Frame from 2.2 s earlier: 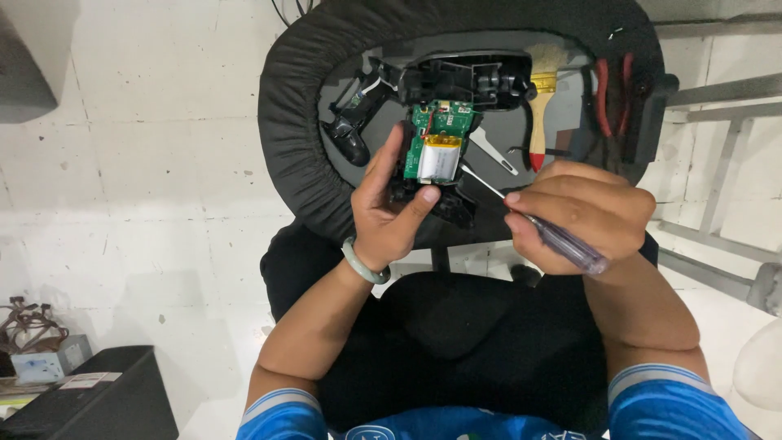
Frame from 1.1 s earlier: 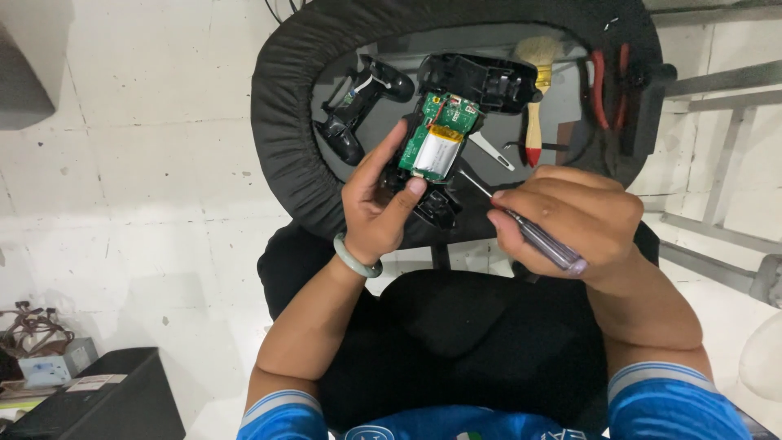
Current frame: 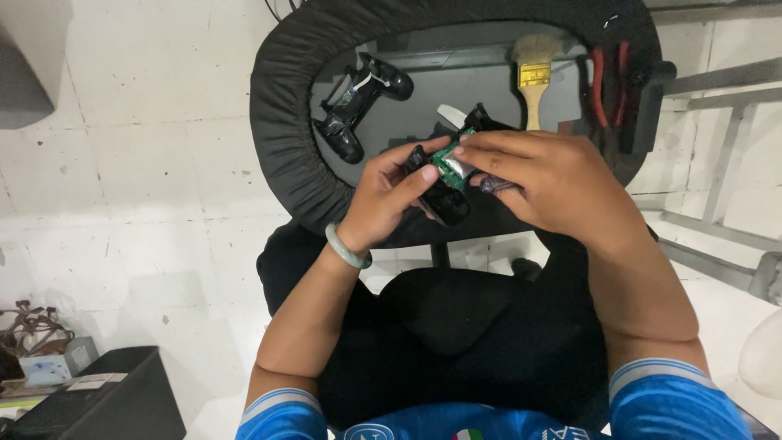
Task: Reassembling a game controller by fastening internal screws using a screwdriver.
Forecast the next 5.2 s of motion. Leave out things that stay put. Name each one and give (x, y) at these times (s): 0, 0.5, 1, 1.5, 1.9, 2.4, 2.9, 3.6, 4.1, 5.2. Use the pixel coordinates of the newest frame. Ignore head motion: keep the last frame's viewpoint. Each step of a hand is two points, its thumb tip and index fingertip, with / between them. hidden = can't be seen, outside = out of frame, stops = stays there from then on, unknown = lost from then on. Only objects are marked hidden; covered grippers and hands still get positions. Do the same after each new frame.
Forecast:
opened game controller with circuit board: (457, 163) (457, 167) (456, 179) (457, 183) (434, 161) (412, 128) (443, 117) (450, 122) (450, 138) (450, 117)
screwdriver with clear purple handle: (491, 183) (506, 173) (494, 167) (498, 172) (512, 144) (499, 149) (526, 111) (534, 129) (527, 164) (456, 170)
left hand: (435, 172)/(449, 143) (455, 224)/(451, 135) (447, 180)/(433, 124) (442, 177)/(446, 141) (393, 130)/(442, 124) (374, 133)/(392, 80) (412, 139)/(421, 117) (408, 125)/(403, 106) (396, 138)/(396, 134) (384, 112)/(404, 86)
right hand: (488, 178)/(457, 151) (486, 162)/(470, 147) (468, 170)/(460, 150) (464, 173)/(460, 157) (475, 150)/(473, 130) (465, 168)/(457, 149) (500, 116)/(499, 91) (497, 112)/(501, 101) (502, 146)/(508, 129) (449, 151)/(448, 101)

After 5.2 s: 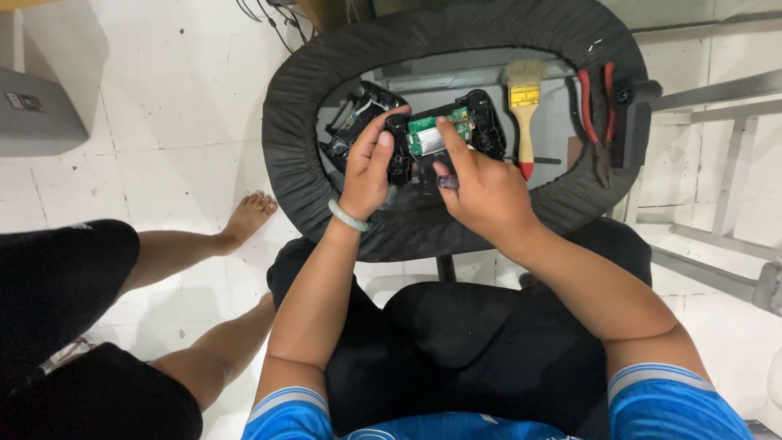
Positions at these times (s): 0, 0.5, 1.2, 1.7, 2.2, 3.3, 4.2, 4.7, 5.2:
opened game controller with circuit board: (442, 133) (448, 172) (444, 176) (445, 170) (435, 156) (438, 149) (437, 174) (440, 176) (443, 179)
screwdriver with clear purple handle: (448, 182) (466, 188) (462, 206) (476, 218) (513, 147) (512, 146) (516, 218) (521, 215) (529, 207)
left hand: (381, 130)/(400, 106) (415, 160)/(424, 135) (407, 161)/(421, 142) (390, 160)/(411, 137) (370, 149)/(402, 118) (381, 145)/(405, 106) (384, 167)/(394, 132) (382, 173)/(397, 137) (384, 172)/(396, 141)
right hand: (442, 165)/(438, 120) (443, 189)/(454, 168) (444, 188)/(450, 170) (450, 197)/(452, 171) (487, 143)/(477, 124) (471, 143)/(475, 112) (475, 198)/(482, 161) (478, 197)/(487, 157) (488, 189)/(496, 153)

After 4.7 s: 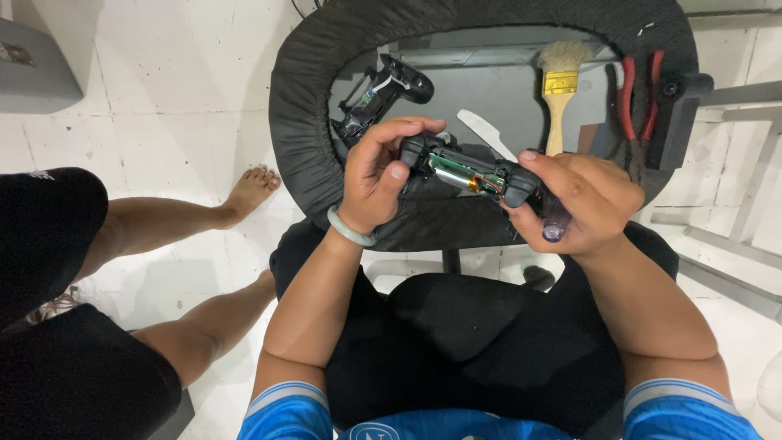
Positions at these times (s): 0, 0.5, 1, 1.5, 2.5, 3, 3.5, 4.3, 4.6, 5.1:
opened game controller with circuit board: (467, 172) (471, 176) (482, 187) (480, 188) (473, 168) (466, 115) (482, 121) (460, 108) (459, 108) (469, 121)
screwdriver with clear purple handle: (553, 221) (565, 214) (576, 147) (565, 141) (569, 141) (588, 204) (540, 170) (505, 197) (497, 204) (550, 207)
left hand: (404, 165)/(421, 125) (406, 164)/(421, 130) (421, 161)/(408, 184) (420, 159)/(402, 188) (422, 170)/(443, 128) (433, 155)/(422, 116) (449, 165)/(441, 130) (435, 157)/(422, 129) (435, 152)/(418, 124) (436, 158)/(424, 132)
right hand: (507, 198)/(521, 154) (519, 190)/(532, 151) (525, 151)/(509, 142) (517, 152)/(503, 145) (514, 138)/(509, 114) (605, 236)/(617, 184) (553, 188)/(582, 164) (497, 191)/(498, 179) (488, 200)/(481, 189) (537, 200)/(543, 180)

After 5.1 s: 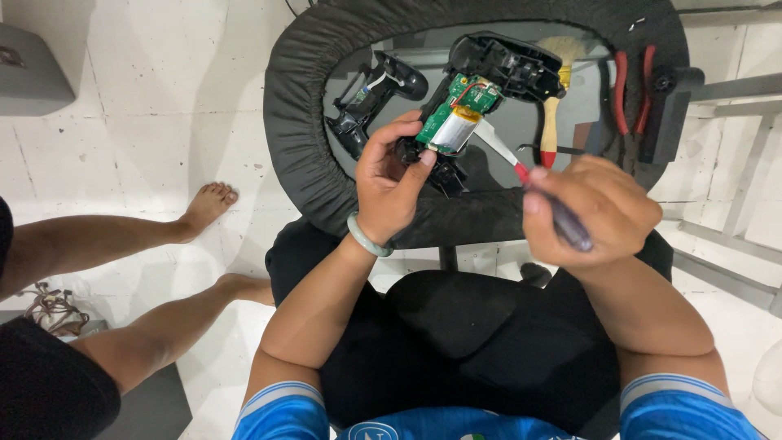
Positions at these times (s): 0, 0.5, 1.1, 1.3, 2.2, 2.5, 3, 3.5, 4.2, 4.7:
opened game controller with circuit board: (462, 116) (460, 124) (464, 137) (465, 140) (479, 171) (466, 169) (465, 173) (472, 169) (464, 165) (458, 175)
screwdriver with clear purple handle: (542, 199) (536, 176) (586, 232) (565, 219) (526, 208) (512, 218) (515, 195) (513, 181) (513, 176) (497, 186)
left hand: (430, 153)/(417, 128) (426, 154)/(417, 133) (426, 161)/(414, 148) (435, 164)/(422, 160) (472, 225)/(464, 169) (447, 209)/(437, 171) (470, 240)/(462, 141) (485, 221)/(481, 161) (475, 217)/(462, 146) (489, 235)/(470, 131)
right hand: (530, 192)/(535, 172) (530, 172)/(536, 153) (571, 248)/(565, 226) (532, 186)/(527, 181) (495, 171)/(495, 176) (481, 185)/(479, 181) (471, 184)/(475, 184) (477, 172)/(508, 208) (472, 179)/(470, 177) (463, 186)/(465, 193)

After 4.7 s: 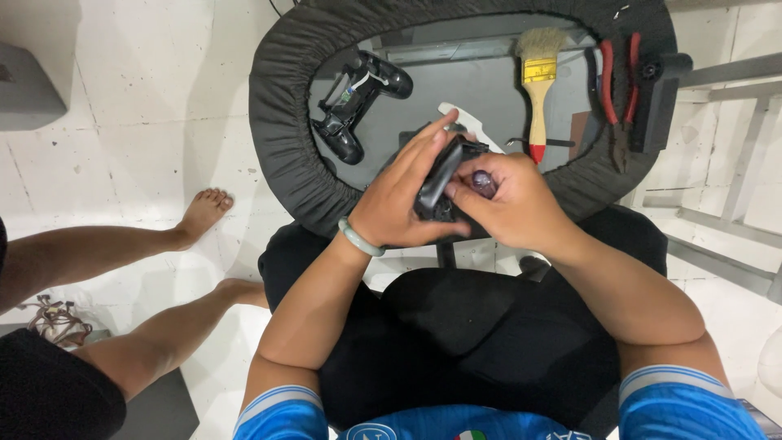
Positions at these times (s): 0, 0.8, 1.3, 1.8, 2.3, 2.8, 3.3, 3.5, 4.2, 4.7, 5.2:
opened game controller with circuit board: (442, 175) (419, 173) (421, 175) (428, 189) (418, 198) (423, 176) (432, 177) (432, 176) (418, 169) (407, 179) (414, 177)
screwdriver with clear purple handle: (483, 183) (498, 186) (486, 202) (495, 193) (502, 184) (459, 194) (466, 194) (466, 196) (557, 158) (496, 202) (480, 179)
left hand: (476, 233)/(449, 131) (433, 236)/(379, 122) (413, 232)/(386, 107) (399, 250)/(413, 116) (357, 234)/(406, 114) (381, 213)/(408, 107) (397, 208)/(417, 104) (391, 194)/(419, 104) (371, 143)/(442, 127) (370, 138)/(438, 150) (366, 147)/(411, 145)
right hand: (449, 185)/(451, 192) (448, 193)/(441, 189) (442, 197)/(435, 194) (462, 169)/(456, 167) (465, 174)/(458, 172) (434, 200)/(449, 179) (441, 196)/(457, 184) (445, 190)/(457, 180) (503, 149)/(510, 138) (464, 180)/(463, 181) (445, 175)/(446, 156)

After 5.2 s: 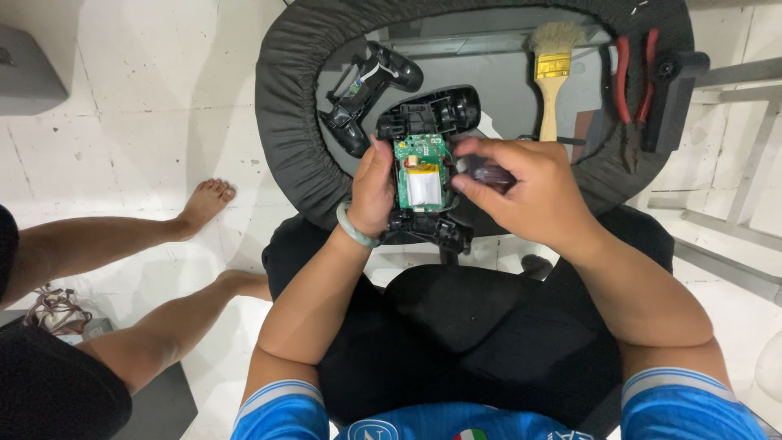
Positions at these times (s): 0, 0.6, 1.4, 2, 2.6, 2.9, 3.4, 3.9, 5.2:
opened game controller with circuit board: (422, 172) (438, 171) (456, 203) (460, 218) (465, 213) (459, 212) (465, 215) (449, 216) (440, 194)
screwdriver with clear purple handle: (491, 176) (507, 158) (553, 160) (553, 148) (546, 128) (546, 128) (544, 128) (576, 144) (471, 274)
left hand: (374, 140)/(420, 139) (388, 147)/(424, 146) (428, 168)/(478, 133) (441, 181)/(492, 152) (449, 176)/(490, 146) (441, 172)/(487, 150) (445, 175)/(489, 156) (437, 182)/(482, 140) (416, 214)/(420, 147)
right hand: (455, 171)/(458, 151) (478, 155)/(486, 140) (566, 159)/(546, 146) (577, 126)/(541, 142) (573, 84)/(536, 124) (577, 92)/(539, 124) (567, 86)/(536, 124) (632, 119)/(590, 133) (456, 294)/(460, 282)

